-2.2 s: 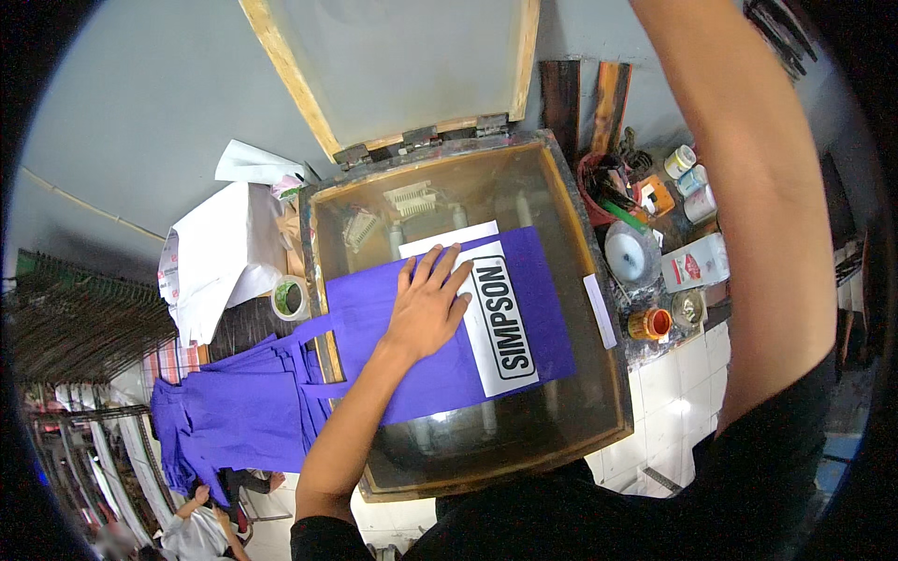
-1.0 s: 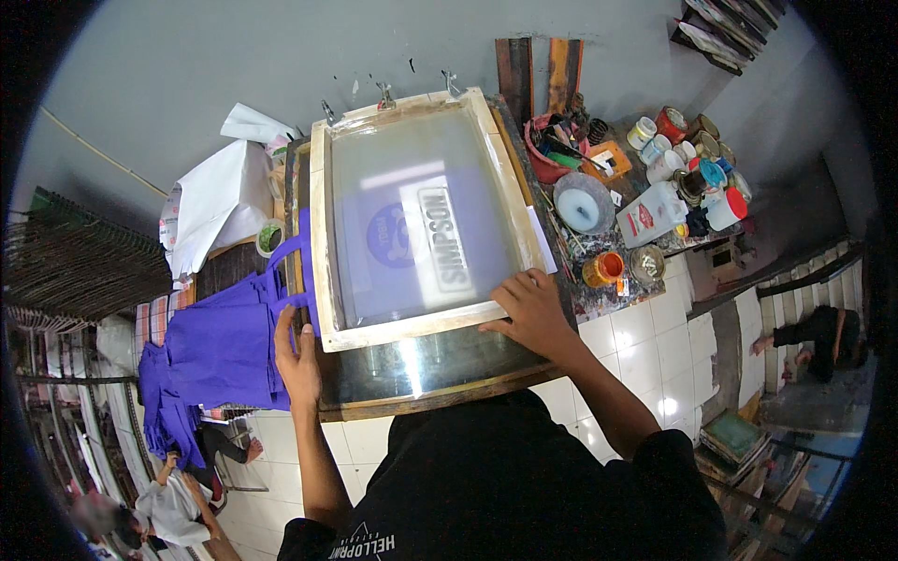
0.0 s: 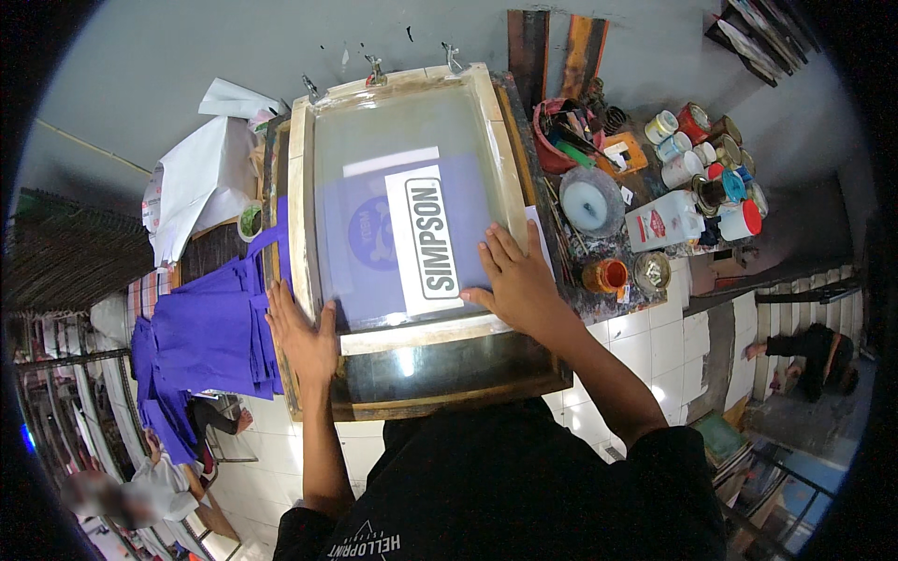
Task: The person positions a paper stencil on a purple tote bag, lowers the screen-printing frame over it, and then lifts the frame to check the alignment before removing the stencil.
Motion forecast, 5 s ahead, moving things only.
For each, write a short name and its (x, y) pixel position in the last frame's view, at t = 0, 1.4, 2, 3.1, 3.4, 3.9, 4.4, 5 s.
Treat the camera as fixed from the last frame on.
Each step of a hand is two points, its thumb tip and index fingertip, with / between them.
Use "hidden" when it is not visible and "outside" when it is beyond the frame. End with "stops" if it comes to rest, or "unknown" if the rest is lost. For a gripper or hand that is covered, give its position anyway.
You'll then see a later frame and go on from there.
left hand: (328, 306)/(281, 282) (383, 329)/(376, 317) (388, 319)/(373, 299) (385, 308)/(374, 293) (382, 300)/(375, 290) (375, 293)/(370, 284) (338, 330)/(330, 308) (289, 349)/(272, 326)
right hand: (463, 296)/(487, 243) (474, 288)/(496, 242) (464, 294)/(484, 249) (469, 276)/(485, 244) (470, 295)/(477, 273) (478, 336)/(478, 317) (525, 335)/(526, 327) (517, 349)/(518, 344)

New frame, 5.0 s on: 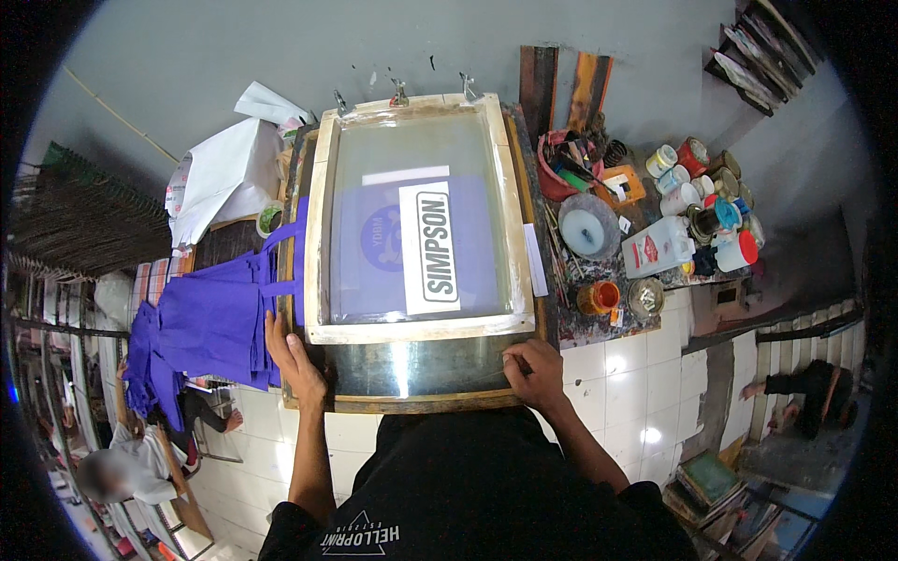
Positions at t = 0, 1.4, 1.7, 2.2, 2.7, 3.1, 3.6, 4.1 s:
left hand: (291, 336)/(278, 315) (310, 338)/(286, 311) (310, 338)/(284, 310) unknown
right hand: (509, 359)/(510, 354) (476, 341)/(498, 306) (476, 343)/(494, 305) (463, 325)/(478, 281) (463, 322)/(479, 276) (460, 307)/(478, 265) (460, 305)/(478, 264) (457, 289)/(478, 255)

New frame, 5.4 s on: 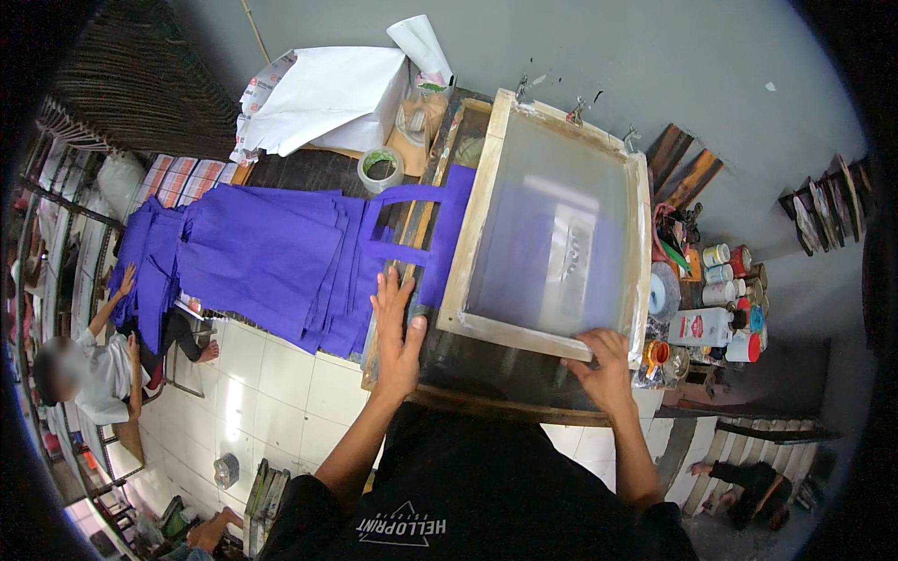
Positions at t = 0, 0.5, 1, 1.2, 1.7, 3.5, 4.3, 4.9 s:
wooden screen-printing frame: (554, 227) (620, 180) (636, 66) (619, 60) (620, 77) (620, 86) stops
left hand: (426, 316)/(411, 278) (409, 290)/(399, 256) (516, 277)/(509, 239) (547, 264)/(539, 226) (567, 255)/(555, 214) (583, 250)/(565, 207) (588, 244)/(572, 204) (597, 278)/(604, 251)
right hand: (567, 364)/(578, 340) (720, 275)/(737, 241) (743, 26)/(752, 31) outside (714, 26)/(727, 16) (595, 302)/(603, 280) (572, 337)/(581, 314) (568, 337)/(576, 313)

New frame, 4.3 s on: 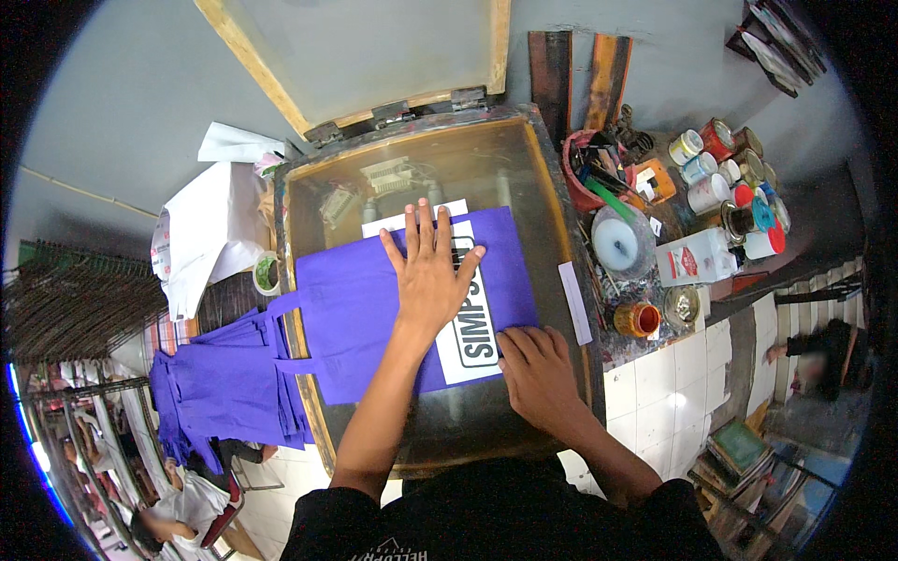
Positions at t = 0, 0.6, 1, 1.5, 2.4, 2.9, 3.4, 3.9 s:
short white paper strip: (575, 303) (575, 303) (570, 296) (572, 308) (546, 285) (535, 286) stops
left hand: (481, 252)/(443, 214) (514, 282)/(509, 245) (512, 286)/(508, 244) (513, 286)/(509, 243) (514, 291)/(510, 250) (516, 299)/(512, 255) stops
right hand: (504, 367)/(505, 338) (500, 368)/(500, 337) (569, 290)/(564, 271) (565, 281)/(560, 266) (547, 283)/(552, 253) (536, 268)/(540, 267) (533, 265)/(539, 267) (531, 262)/(541, 262)

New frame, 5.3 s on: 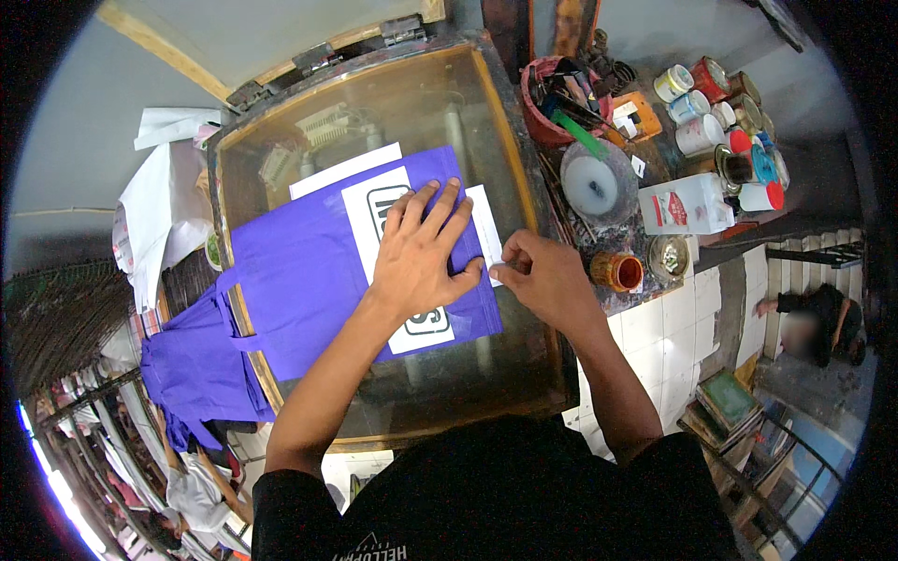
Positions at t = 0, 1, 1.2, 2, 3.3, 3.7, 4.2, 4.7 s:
white SIMPSON paper stencil: (396, 261) (396, 261) (396, 261) (397, 266) (226, 322) (194, 389) (294, 381) (423, 384)
left hand: (470, 264)/(466, 201) (468, 251)/(465, 201) (464, 250)/(464, 200) (439, 224)/(449, 183) (219, 366)/(211, 351) (171, 409)/(153, 387) (274, 385)/(257, 361) (335, 331)/(348, 300)
right hand: (498, 271)/(513, 258) (498, 273)/(506, 264) (494, 264)/(500, 256) (469, 250)/(457, 225) (462, 261)/(443, 221) (463, 246)/(450, 212) (419, 418)/(422, 392) (507, 428)/(496, 426)

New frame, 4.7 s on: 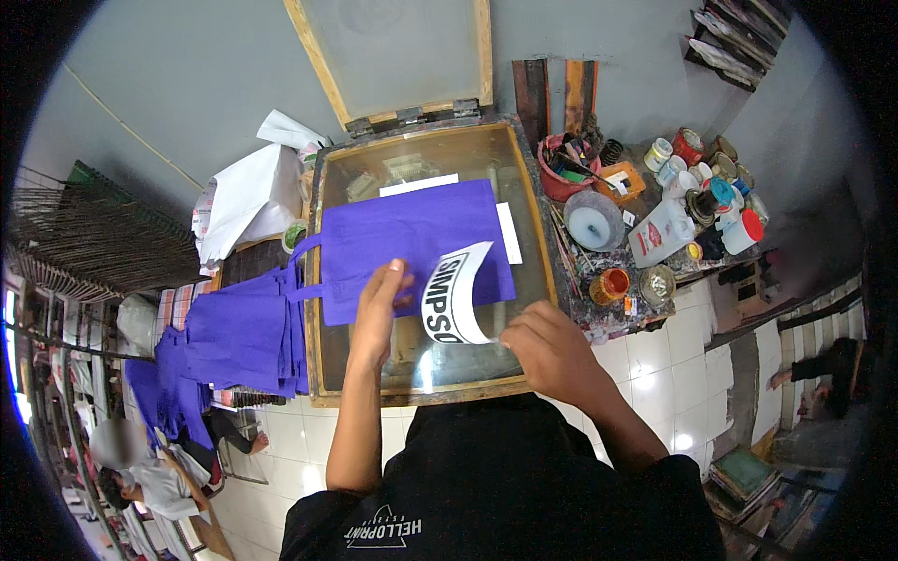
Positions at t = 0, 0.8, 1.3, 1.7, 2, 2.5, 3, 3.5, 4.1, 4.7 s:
white SIMPSON paper stencil: (455, 293) (471, 341) (532, 327) hidden hidden hidden hidden hidden hidden hidden
long white paper strip: (418, 185) (418, 185) (418, 185) (418, 185) (418, 185) (418, 185) (418, 185) (418, 185) (395, 170) (409, 174)
left hand: (397, 263)/(405, 264) (441, 272)/(461, 265) (520, 310)/(546, 312) (540, 294)/(573, 291) (550, 322)/(574, 327) (427, 321)/(448, 310) (441, 286)/(432, 265) (357, 330)/(346, 311) (328, 348)/(320, 333) (329, 345)/(318, 328)
right hand: (514, 348)/(505, 337) (527, 348)/(526, 345) (555, 325)/(560, 305) (526, 318)/(543, 291) (651, 269)/(632, 291) (659, 271)/(668, 256) (594, 268)/(596, 251) (476, 186)/(481, 186) (414, 139)/(429, 144) (506, 163)/(518, 166)

